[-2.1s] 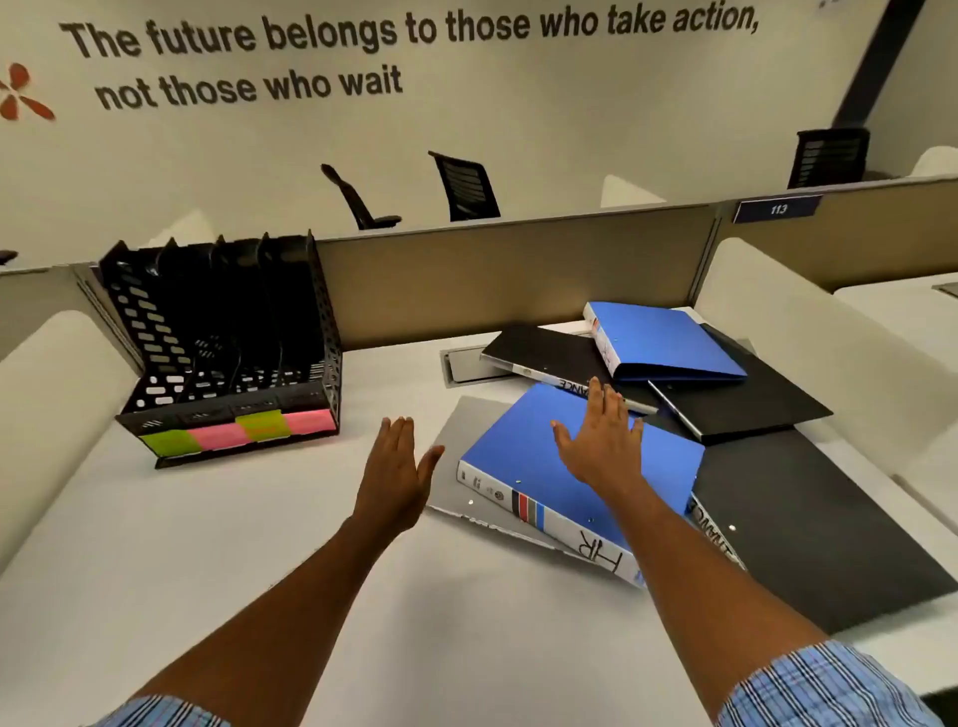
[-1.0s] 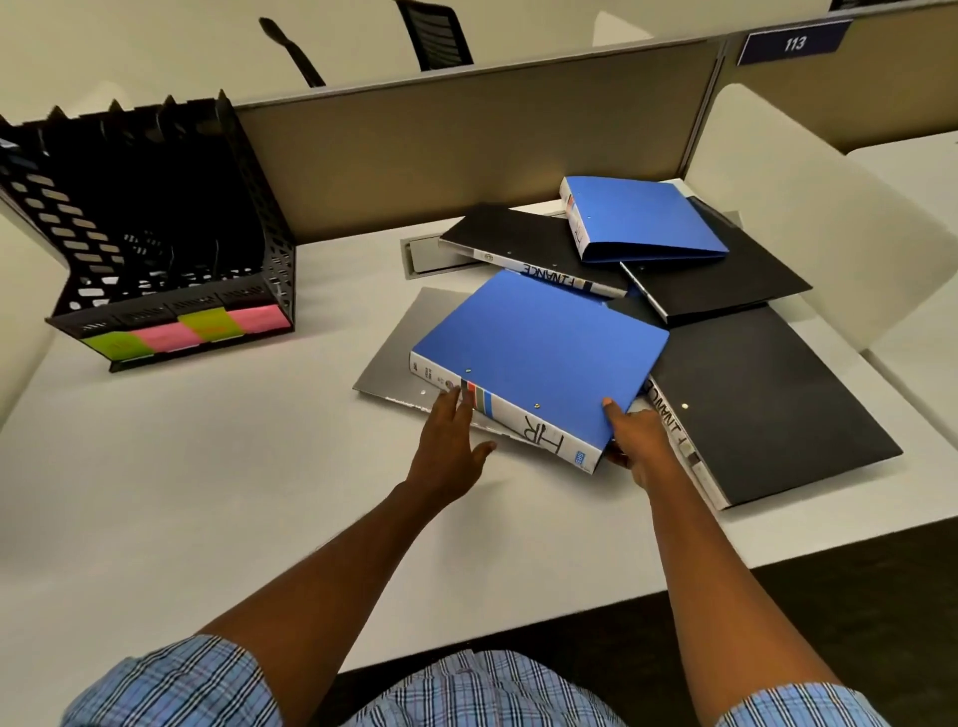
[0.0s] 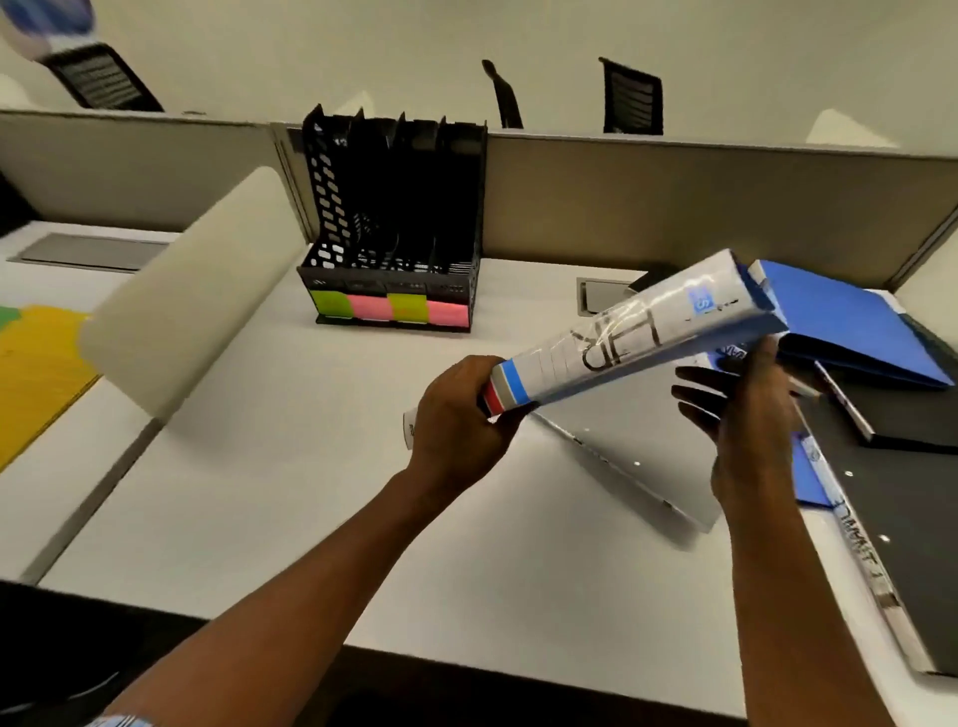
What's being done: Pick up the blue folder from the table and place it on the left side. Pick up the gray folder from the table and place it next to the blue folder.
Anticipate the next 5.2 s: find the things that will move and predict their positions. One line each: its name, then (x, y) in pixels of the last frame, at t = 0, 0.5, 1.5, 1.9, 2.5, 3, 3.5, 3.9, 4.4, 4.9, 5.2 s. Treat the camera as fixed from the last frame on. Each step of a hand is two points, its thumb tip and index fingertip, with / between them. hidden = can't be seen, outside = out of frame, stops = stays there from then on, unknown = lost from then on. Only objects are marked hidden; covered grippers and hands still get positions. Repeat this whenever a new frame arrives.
blue HR binder: (614, 345) (381, 390) (249, 474) (248, 476) (229, 473) stops
gray SPORTS folder: (644, 442) (644, 442) (644, 442) (644, 442) (644, 442) (644, 442) (652, 420) (671, 418) (707, 377) (638, 351) (572, 359)
left hand: (525, 402)/(498, 368) (277, 422)/(265, 399) (160, 470)/(159, 461) (157, 465)/(138, 443) (334, 451)/(335, 436) (509, 455)/(505, 433) (593, 463)/(588, 431) (608, 481)/(597, 409) (630, 415)/(621, 411) (600, 410)/(571, 384) (577, 417)/(541, 390)
right hand: (755, 341)/(703, 356) (442, 415)/(448, 430) (295, 486)/(325, 472) (295, 487)/(330, 475) (420, 493)/(442, 488) (600, 497)/(610, 510) (694, 494)/(683, 500) (761, 463)/(768, 476) (883, 373)/(834, 378) (665, 379)/(645, 403) (616, 367)/(603, 387)

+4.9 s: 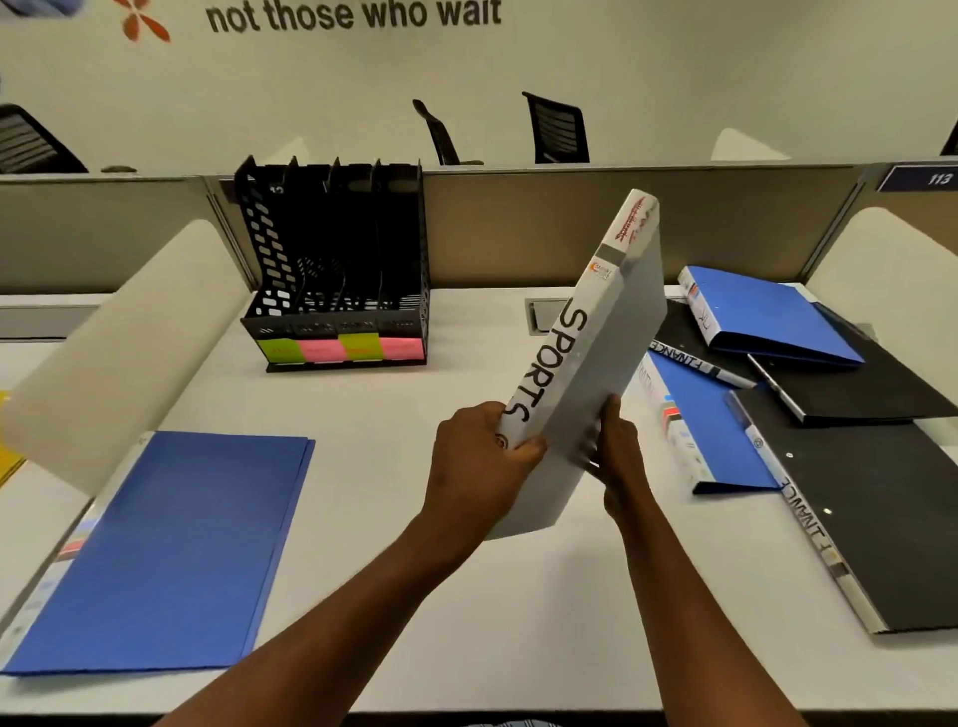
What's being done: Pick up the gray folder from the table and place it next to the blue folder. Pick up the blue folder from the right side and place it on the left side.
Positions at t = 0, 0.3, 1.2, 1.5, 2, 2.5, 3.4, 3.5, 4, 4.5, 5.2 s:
gray SPORTS folder: (584, 367) (525, 382) (396, 532) (385, 541) (371, 516) stops
blue HR binder: (763, 316) (763, 316) (763, 316) (763, 316) (763, 316) (763, 316) (763, 316) (763, 316) (763, 318) (765, 313) (739, 329)
left hand: (552, 432)/(522, 409) (529, 442)/(493, 419) (324, 548)/(309, 540) (316, 558)/(292, 551) (362, 523)/(347, 487) (578, 462)/(560, 463) (707, 403)/(701, 414) (703, 394)/(687, 399) (702, 350)/(673, 341) (694, 351)/(667, 344) (725, 336)/(720, 260)
right hand: (612, 391)/(598, 415) (566, 385)/(557, 404) (442, 518)/(484, 513) (434, 526)/(471, 524) (456, 531)/(492, 520) (622, 500)/(638, 491) (741, 404)/(750, 412) (750, 382)/(761, 397) (761, 321)/(747, 340) (747, 316)/(744, 318) (919, 315)/(904, 310)

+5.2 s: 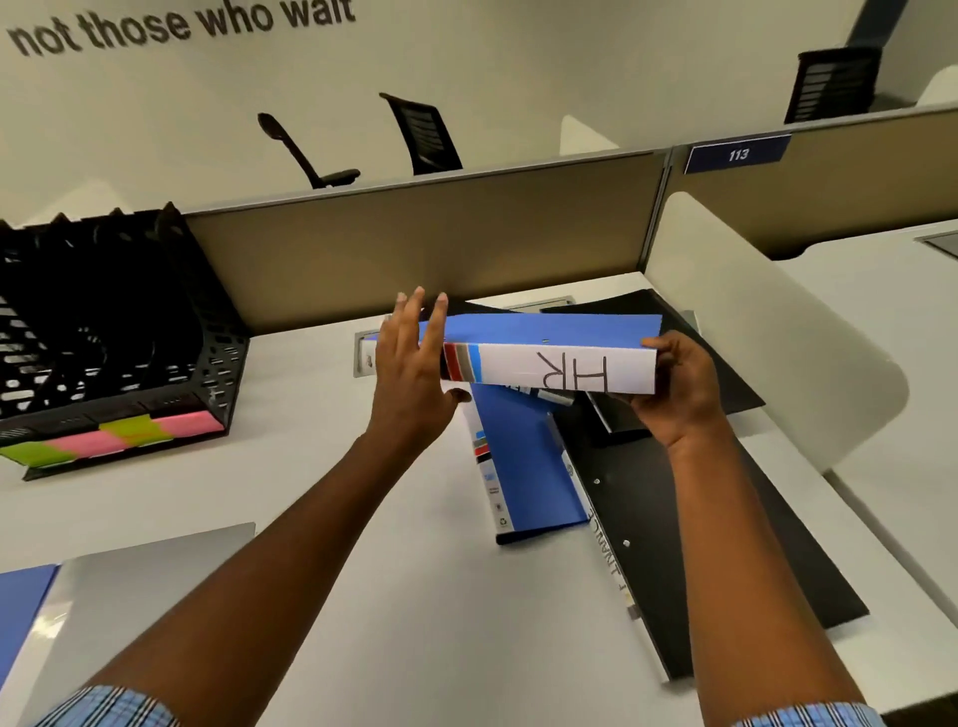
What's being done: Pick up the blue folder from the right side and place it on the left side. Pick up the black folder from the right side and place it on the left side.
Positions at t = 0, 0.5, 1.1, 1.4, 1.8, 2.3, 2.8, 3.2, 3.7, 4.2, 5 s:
blue HR binder: (531, 352) (490, 368) (277, 418) (210, 467) (174, 460) (16, 596) outside outside outside outside outside
left hand: (469, 385)/(441, 303) (419, 442)/(397, 406) (129, 598)/(66, 578) outside outside outside outside outside outside outside (362, 643)/(354, 601)
right hand: (645, 339)/(626, 337) (624, 323)/(549, 334) (240, 488)/(280, 480) (129, 600)/(221, 584) (127, 580)/(168, 576) (24, 672)/(70, 654) outside outside outside outside/(8, 715) (394, 687)/(435, 648)

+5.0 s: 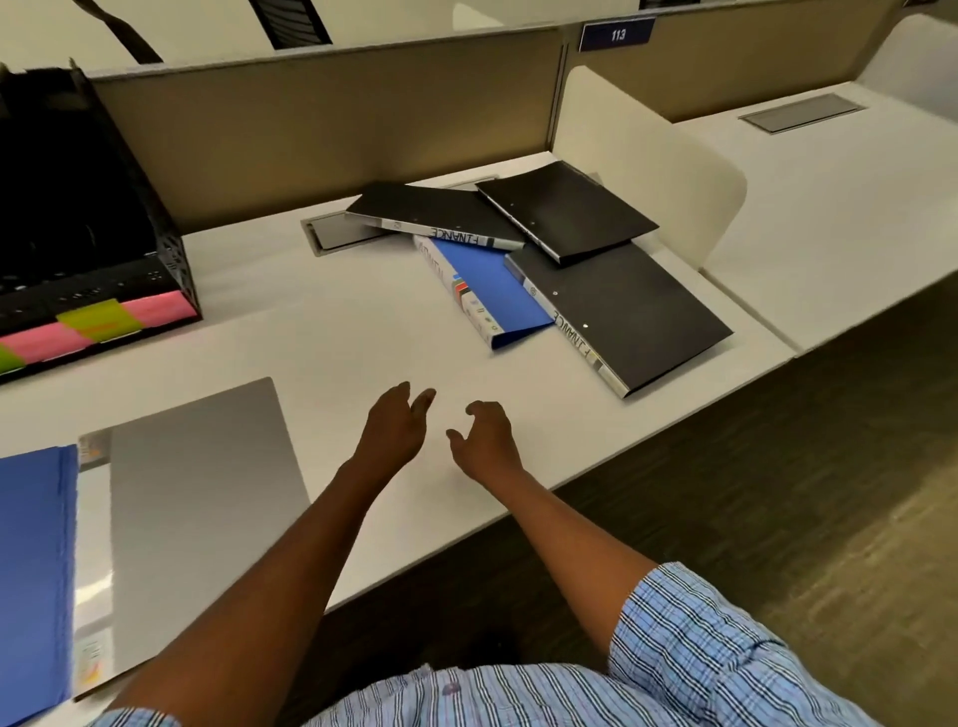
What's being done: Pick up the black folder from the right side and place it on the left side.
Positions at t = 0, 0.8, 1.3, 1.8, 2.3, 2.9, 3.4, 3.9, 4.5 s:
black FINANCE folder: (626, 315) (616, 295) (641, 285) (701, 255) (775, 215) (611, 199) (435, 327) (390, 418) (387, 435)
left hand: (428, 390)/(404, 382) (507, 337)/(505, 339) (553, 330)/(535, 332) (608, 319)/(586, 255) (662, 265)/(680, 239) (587, 250)/(558, 244) (398, 321)/(364, 326) (331, 423)/(305, 429) (331, 438)/(297, 440)
right hand: (449, 432)/(469, 408) (601, 355)/(595, 373) (652, 351)/(633, 362) (759, 274)/(760, 273) (955, 141)/(932, 150) (624, 236)/(628, 240) (502, 330)/(505, 343) (456, 404)/(474, 403) (456, 419)/(478, 409)

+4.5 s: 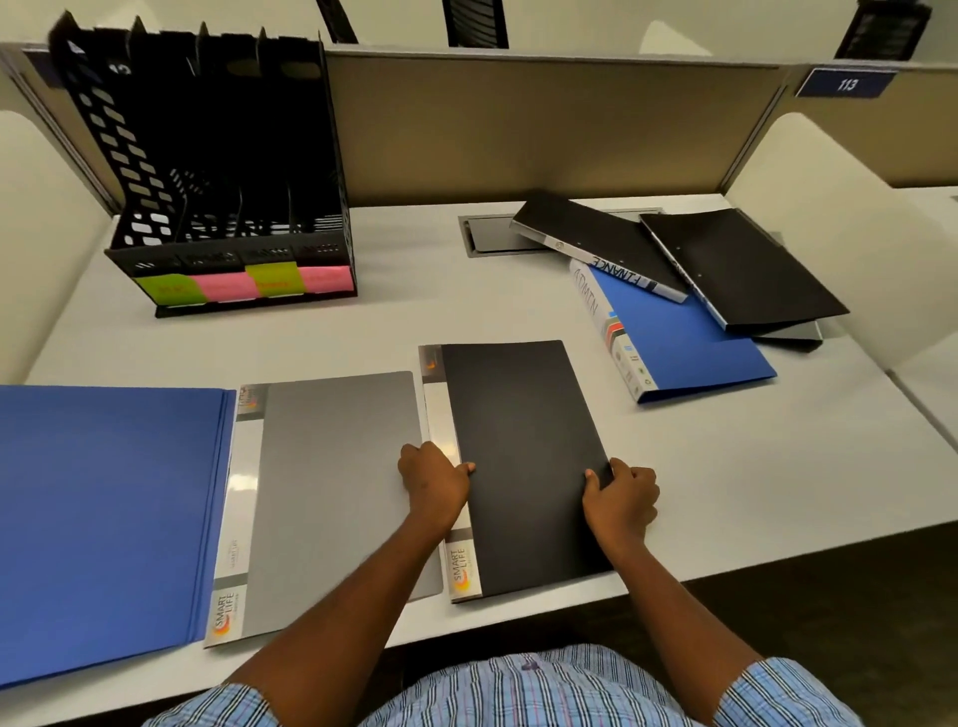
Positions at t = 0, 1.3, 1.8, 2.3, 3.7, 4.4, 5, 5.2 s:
black FINANCE folder: (596, 243) (605, 233) (598, 232) (601, 238) (602, 232) (567, 333) (544, 441) (539, 457)
left hand: (469, 456)/(433, 447) (621, 294)/(608, 302) (620, 288)/(604, 294) (613, 274)/(594, 236) (622, 257)/(566, 234) (561, 321)/(511, 307) (505, 450)/(467, 435) (497, 471)/(458, 456)
right hand: (592, 471)/(614, 465) (648, 285)/(666, 261) (653, 287)/(653, 265) (674, 265)/(675, 253) (622, 245)/(619, 264) (609, 295)/(613, 332) (590, 399)/(613, 394) (586, 420)/(611, 407)

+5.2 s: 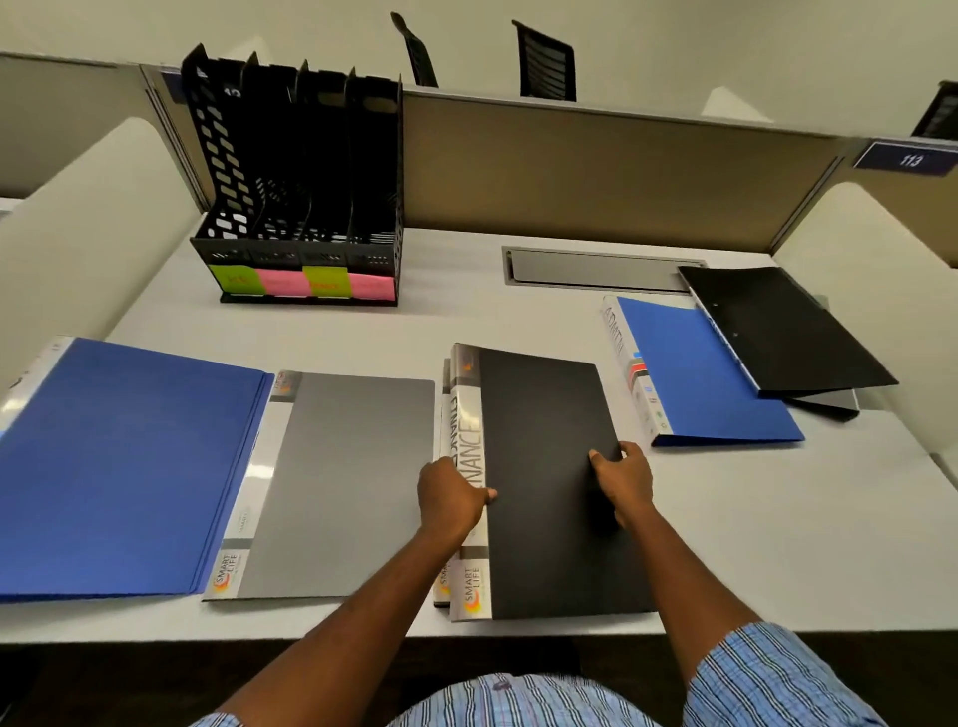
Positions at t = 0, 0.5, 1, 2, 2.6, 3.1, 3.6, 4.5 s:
black FINANCE folder: (542, 480) (530, 479) (525, 483) (551, 454) stops
black SPORTS folder: (781, 330) (781, 330) (781, 330) (777, 330) (761, 335) (783, 325) (796, 306) (728, 301)
left hand: (497, 484)/(462, 464) (482, 477)/(443, 450) (485, 464)/(454, 434) (741, 365)/(734, 382) (747, 357)/(740, 372) (760, 359)/(747, 368) (763, 335)/(749, 270) (734, 298)/(736, 290)
right hand: (594, 451)/(622, 444) (577, 449)/(604, 444) (570, 454)/(592, 448) (790, 387)/(796, 396) (786, 371)/(782, 393) (825, 358)/(822, 350) outside outside

